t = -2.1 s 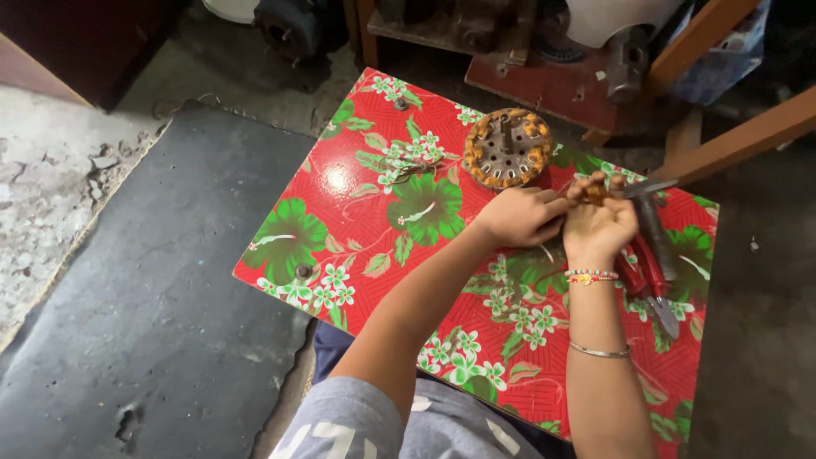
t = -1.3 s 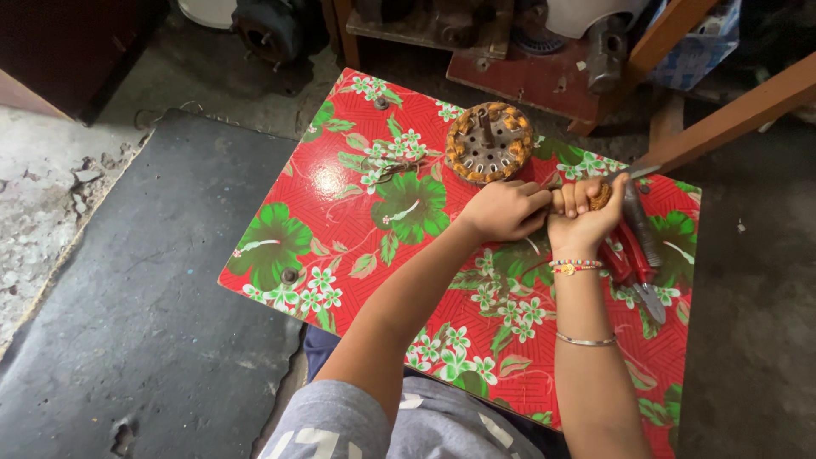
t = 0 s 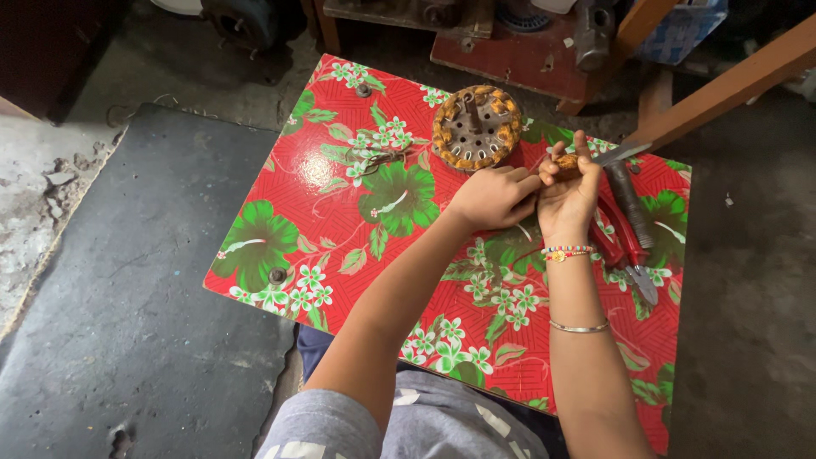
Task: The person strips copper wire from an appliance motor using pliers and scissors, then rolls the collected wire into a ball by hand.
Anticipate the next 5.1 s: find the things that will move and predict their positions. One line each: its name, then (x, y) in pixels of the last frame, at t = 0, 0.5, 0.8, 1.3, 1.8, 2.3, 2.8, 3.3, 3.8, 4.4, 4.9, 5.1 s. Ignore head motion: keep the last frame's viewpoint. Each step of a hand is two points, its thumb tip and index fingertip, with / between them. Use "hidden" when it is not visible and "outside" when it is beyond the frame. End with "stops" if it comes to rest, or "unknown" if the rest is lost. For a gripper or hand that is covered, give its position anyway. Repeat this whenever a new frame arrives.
small copper wire ball: (567, 164) (565, 162) (564, 164) (619, 171) (597, 226) (597, 226) (597, 226) hidden hidden (480, 266) (553, 240) (626, 216)
red-handled cutting pliers: (625, 249) (625, 249) (625, 249) (625, 249) (625, 249) (597, 247) (632, 253) (650, 259) (586, 252) (558, 243) (530, 262) (532, 248)
left hand: (533, 203)/(534, 186) (532, 203)/(535, 186) (532, 204)/(535, 185) (530, 203)/(537, 184) (527, 201)/(532, 183) (528, 199)/(530, 184) (529, 195)/(529, 179) (455, 318)/(464, 285) (470, 303)/(455, 291) (468, 222)/(475, 267) (545, 200)/(552, 240) (630, 178)/(618, 203)
right hand: (586, 158)/(578, 135) (581, 160)/(578, 129) (579, 161)/(589, 132) (671, 152)/(646, 133) (679, 191)/(675, 187) (588, 278)/(626, 250) (650, 275)/(659, 242) (652, 274)/(675, 253) (580, 280)/(584, 269) (536, 263)/(555, 237) (527, 272)/(539, 256) (529, 270)/(542, 247)

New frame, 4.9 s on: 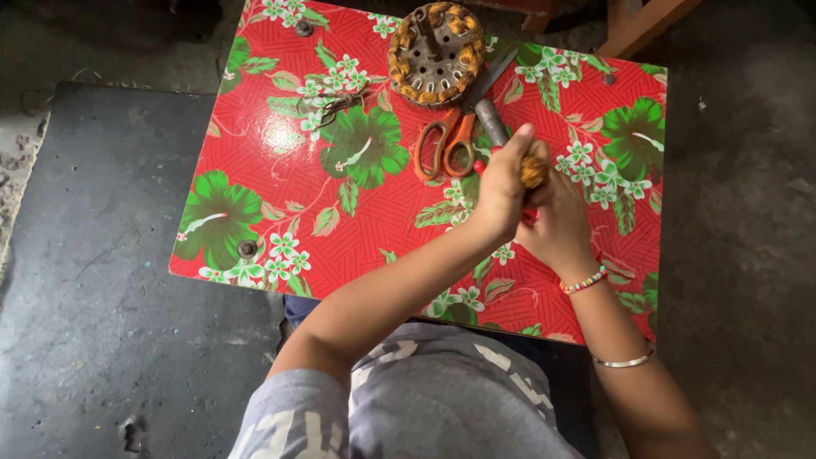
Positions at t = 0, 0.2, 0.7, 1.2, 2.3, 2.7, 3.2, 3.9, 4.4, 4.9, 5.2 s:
small copper wire ball: (533, 171) (606, 134) hidden hidden hidden hidden hidden hidden hidden (575, 115) (575, 115)
red-handled cutting pliers: (513, 198) (515, 182) (520, 177) (535, 194) (529, 170) (529, 170) (529, 170) (529, 170) (529, 170) (529, 170) (516, 168)
left hand: (520, 129)/(532, 170) (607, 91)/(597, 121) (604, 91)/(587, 108) unknown
right hand: (511, 208)/(520, 190) (513, 205)/(523, 181) (511, 200)/(522, 187) (509, 200)/(520, 183) (518, 151)/(540, 92) (521, 111)/(537, 80) (524, 104)/(524, 94) (523, 111)/(514, 102) (524, 111)/(522, 101) (542, 166)/(519, 161) (529, 173)/(514, 154)

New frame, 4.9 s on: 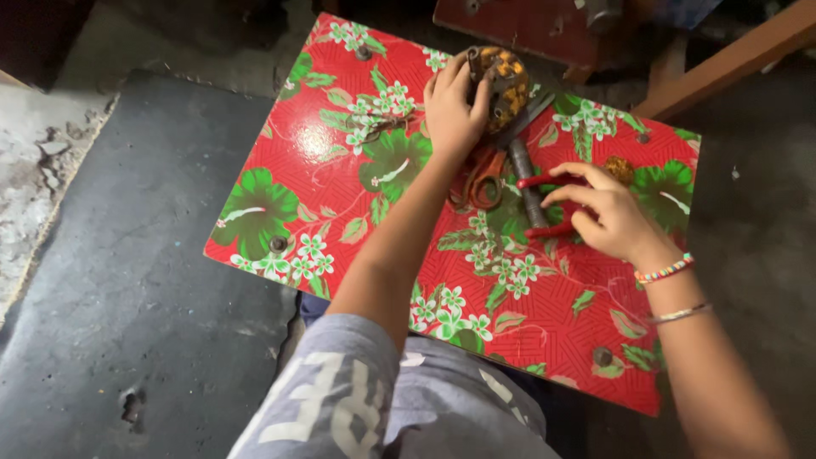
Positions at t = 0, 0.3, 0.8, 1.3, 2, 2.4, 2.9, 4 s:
red-handled cutting pliers: (556, 207) (549, 205) (548, 149) (534, 188) (535, 204) (537, 217) stops
orange-handled scissors: (497, 150) (497, 150) (497, 150) (497, 150) (502, 168) (500, 167) (422, 166) (329, 100)
gray threaded metal rod: (528, 185) (528, 185) (528, 185) (528, 185) (520, 172) (546, 180) (579, 157) (374, 102)
left hand: (489, 80)/(479, 59) (490, 92)/(478, 59) (493, 100)/(481, 59) (490, 93)/(476, 55) (501, 188)/(471, 122) (500, 201)/(459, 118) (383, 198)/(392, 182) (322, 135)/(310, 99)
right hand: (573, 208)/(552, 200) (560, 213)/(548, 193) (569, 128)/(562, 126) (528, 168)/(523, 164) (506, 201)/(533, 145) (539, 175)/(542, 149) (556, 176)/(582, 130) (353, 177)/(350, 161)

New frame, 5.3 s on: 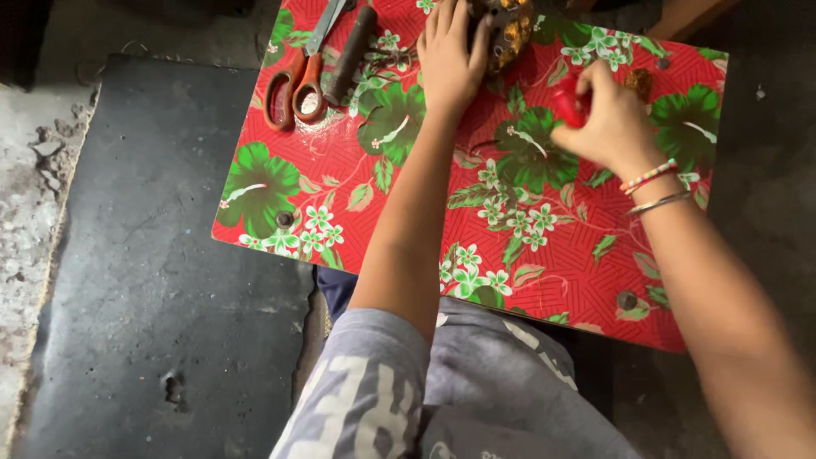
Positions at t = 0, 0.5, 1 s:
red-handled cutting pliers: (573, 105) (582, 24) outside
left hand: (492, 28)/outside (498, 54)/(486, 22) (486, 40)/(474, 28)
right hand: (562, 127)/(587, 88) (599, 4)/outside (557, 24)/outside

